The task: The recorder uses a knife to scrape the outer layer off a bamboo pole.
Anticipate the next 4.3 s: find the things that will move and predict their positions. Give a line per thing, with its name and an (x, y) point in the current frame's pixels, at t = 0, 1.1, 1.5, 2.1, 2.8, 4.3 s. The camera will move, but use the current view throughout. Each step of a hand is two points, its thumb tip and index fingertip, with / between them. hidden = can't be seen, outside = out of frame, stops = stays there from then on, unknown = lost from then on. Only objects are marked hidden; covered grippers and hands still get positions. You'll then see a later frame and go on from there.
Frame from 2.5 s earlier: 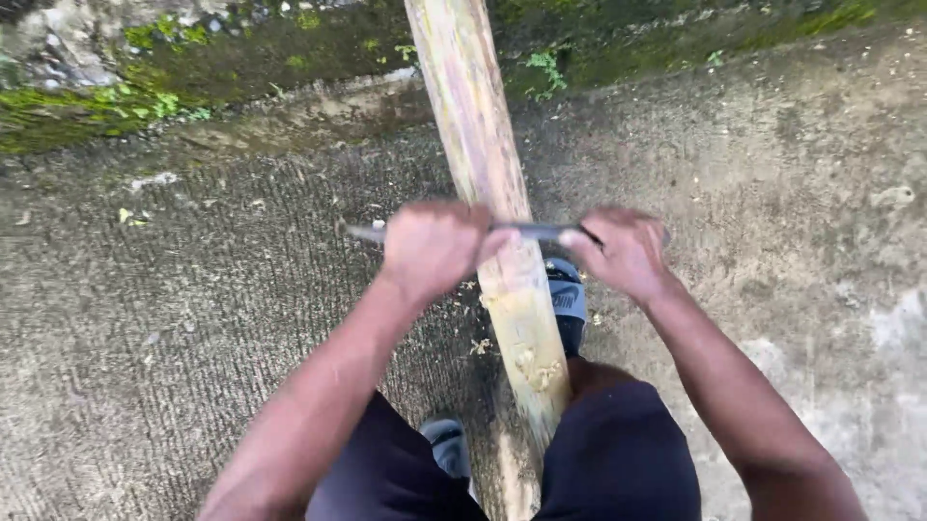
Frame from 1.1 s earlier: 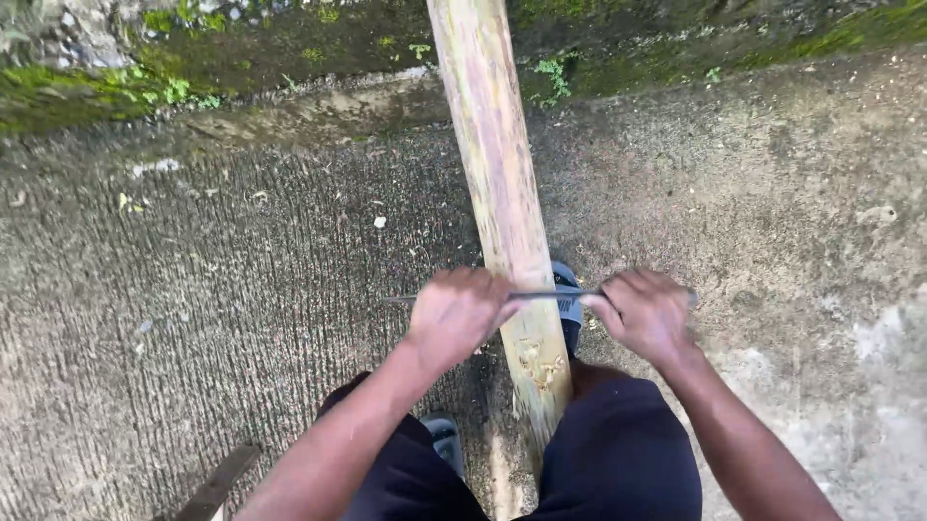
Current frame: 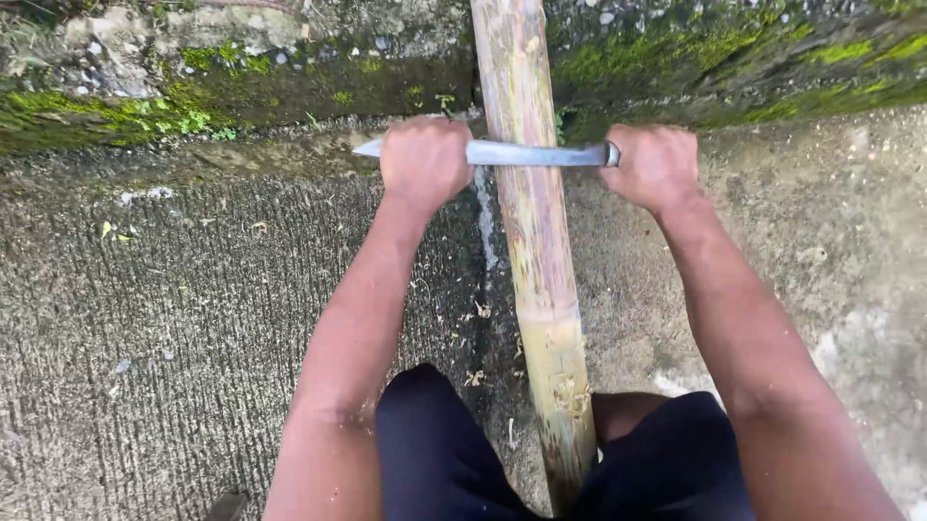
long steel knife with dark handle: (524, 155) (519, 180) (546, 245) (537, 165) (529, 68) (542, 120)
left hand: (457, 150)/(451, 156) (452, 185)/(452, 179) (483, 256)/(480, 252) (466, 172)/(461, 174) (457, 80)/(449, 82) (532, 130)/(474, 106)
right hand: (606, 160)/(617, 164) (605, 190)/(608, 196) (626, 236)/(633, 240) (615, 163)/(624, 177) (562, 76)/(598, 72) (575, 150)/(600, 154)

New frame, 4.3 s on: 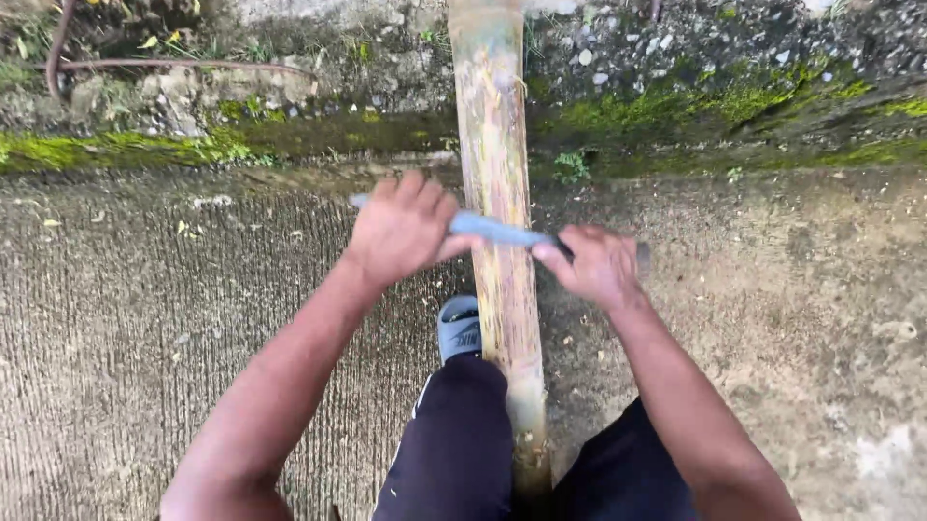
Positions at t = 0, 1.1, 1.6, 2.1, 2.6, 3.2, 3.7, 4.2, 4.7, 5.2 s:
long steel knife with dark handle: (501, 232) (502, 171) (502, 174) (502, 154) (513, 184) (518, 214) (514, 153) (509, 127) (518, 258) (514, 220)
left hand: (479, 249)/(432, 220) (485, 188)/(418, 167) (483, 188)/(417, 175) (486, 163)/(414, 148) (501, 202)/(434, 193) (501, 223)/(439, 208) (493, 160)/(426, 153) (483, 137)/(415, 124) (513, 272)/(455, 247) (503, 236)/(434, 214)
right hand: (535, 259)/(569, 259) (532, 190)/(571, 197) (534, 193)/(575, 201) (536, 170)/(581, 180) (549, 213)/(588, 220) (554, 231)/(592, 235) (542, 171)/(582, 178) (535, 145)/(576, 149) (554, 278)/(581, 277) (551, 241)/(584, 254)

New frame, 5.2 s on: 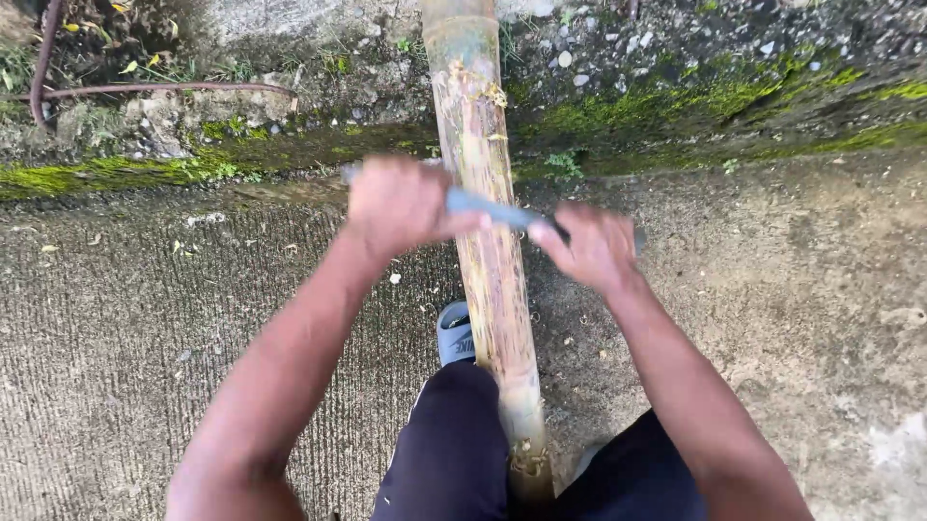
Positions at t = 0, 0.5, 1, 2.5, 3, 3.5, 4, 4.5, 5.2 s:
long steel knife with dark handle: (497, 211) (490, 142) (486, 110) (483, 157) (492, 148) (490, 103) (496, 118) (494, 99) (502, 180)
left hand: (484, 228)/(415, 208) (485, 167)/(407, 138) (477, 130)/(398, 106) (463, 157)/(406, 159) (468, 154)/(413, 154) (468, 116)/(417, 125) (480, 117)/(426, 125) (476, 102)/(420, 115) (482, 192)/(431, 195)
right hand: (536, 231)/(572, 242) (526, 173)/(558, 177) (524, 128)/(564, 147) (503, 165)/(549, 164) (518, 155)/(562, 167) (508, 125)/(562, 136) (520, 128)/(571, 137) (516, 116)/(567, 123) (521, 189)/(571, 195)

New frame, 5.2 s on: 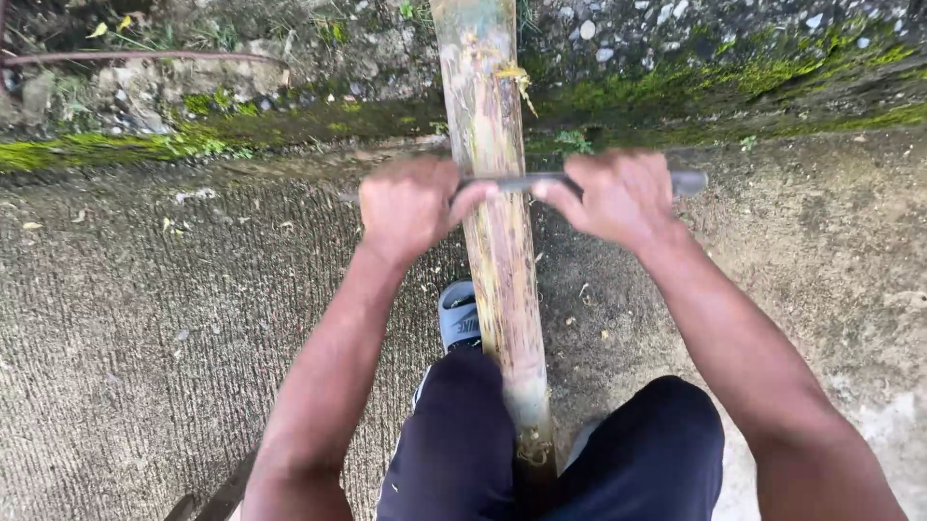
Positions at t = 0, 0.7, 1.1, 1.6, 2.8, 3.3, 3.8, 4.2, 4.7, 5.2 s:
long steel knife with dark handle: (519, 182) (530, 270) (512, 151) (501, 115) (523, 310) (507, 140) (509, 179) (519, 302) (517, 231) (507, 157)
left hand: (498, 197)/(443, 197) (505, 261)/(451, 263) (480, 161)/(427, 167) (473, 130)/(411, 129) (500, 320)/(456, 314) (481, 151)/(425, 149) (481, 193)/(429, 196) (496, 317)/(450, 315) (492, 244)/(442, 242) (493, 171)/(436, 163)
right hand: (538, 193)/(589, 197) (545, 268)/(588, 265) (522, 162)/(580, 168) (511, 131)/(567, 126) (543, 322)/(590, 318) (517, 154)/(577, 149) (530, 189)/(581, 194) (537, 314)/(587, 314) (531, 244)/(585, 247) (535, 170)/(583, 172)

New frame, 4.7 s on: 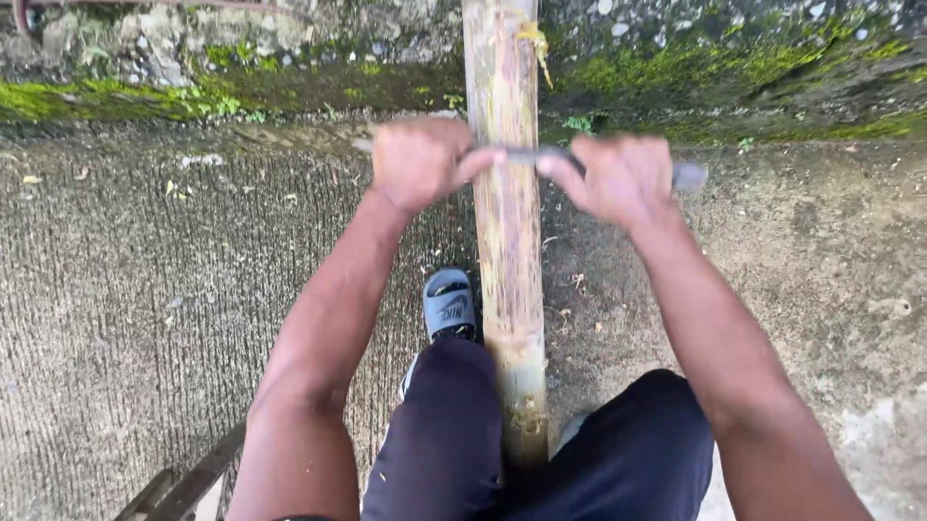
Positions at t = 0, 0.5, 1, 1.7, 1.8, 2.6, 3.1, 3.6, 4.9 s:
long steel knife with dark handle: (529, 155) (522, 83) (535, 320) outside outside (523, 217) (534, 265) (524, 10) outside
left hand: (504, 161)/(455, 162) (509, 90)/(453, 83) (516, 322)/(475, 312) outside (483, 7)/(433, 5) (488, 242)/(446, 242) (496, 279)/(459, 269) (478, 29)/(430, 33) (460, 8)/outside
right hand: (541, 169)/(592, 179) (549, 98)/(593, 108) (550, 324)/(583, 323) (528, 14)/(583, 4) unknown

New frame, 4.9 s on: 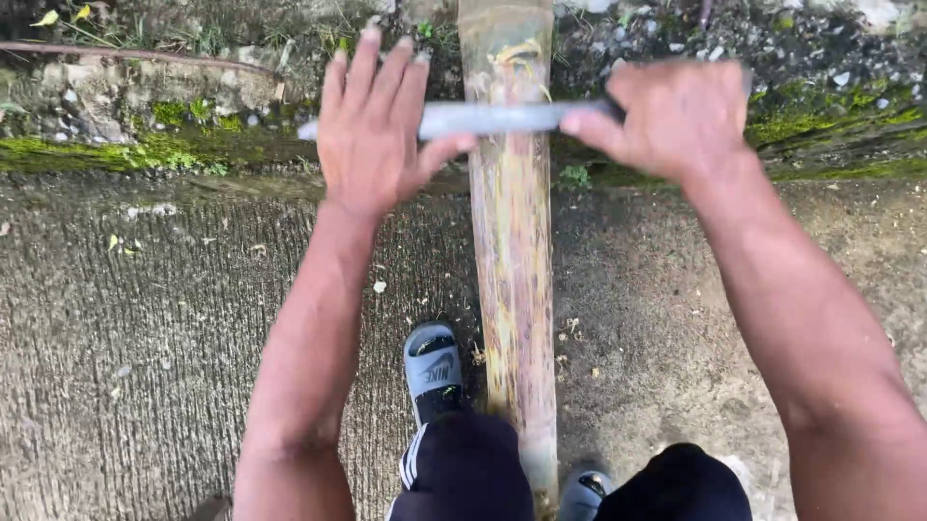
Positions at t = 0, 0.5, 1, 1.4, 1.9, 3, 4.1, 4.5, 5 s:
long steel knife with dark handle: (524, 117) (531, 229) (535, 22) (535, 249) (533, 34) (527, 8) (539, 82) (531, 174) (537, 116)
left hand: (476, 138)/(416, 59) (486, 241)/(428, 162) unknown
right hand: (568, 124)/(645, 116) (579, 231)/(640, 215) (600, 65)/(670, 42) (591, 269)/(652, 255) (576, 65)/(648, 42) unknown

